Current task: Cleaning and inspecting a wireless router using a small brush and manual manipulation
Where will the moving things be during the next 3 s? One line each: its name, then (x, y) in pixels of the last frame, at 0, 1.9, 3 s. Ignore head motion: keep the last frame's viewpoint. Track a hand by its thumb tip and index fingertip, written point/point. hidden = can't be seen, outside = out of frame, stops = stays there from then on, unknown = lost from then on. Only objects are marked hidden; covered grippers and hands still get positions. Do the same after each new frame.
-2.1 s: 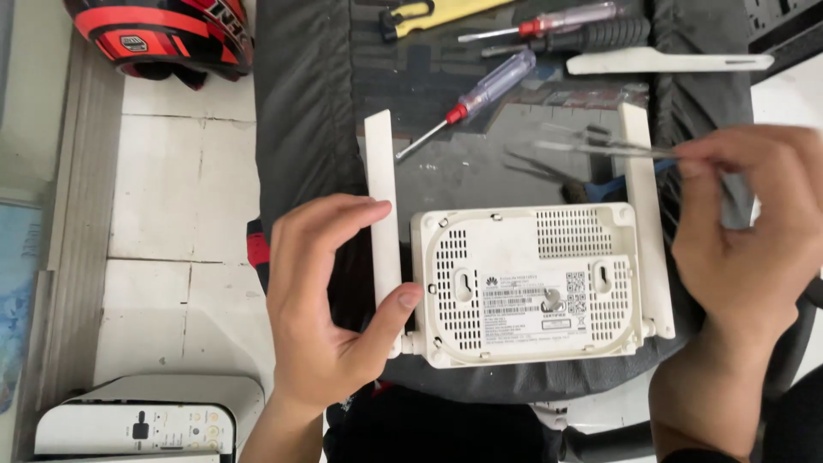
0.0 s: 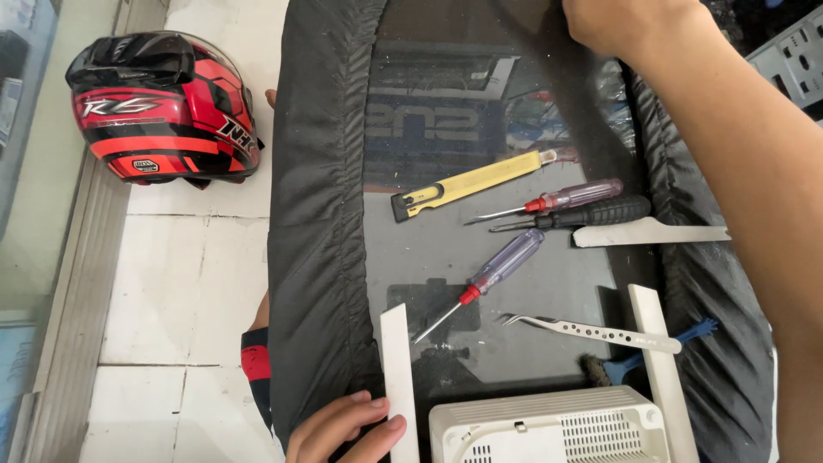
left hand: (385, 428)/(405, 419) outside/(401, 409) outside
right hand: (616, 12)/(623, 22) outside/(635, 11) outside/(734, 390)

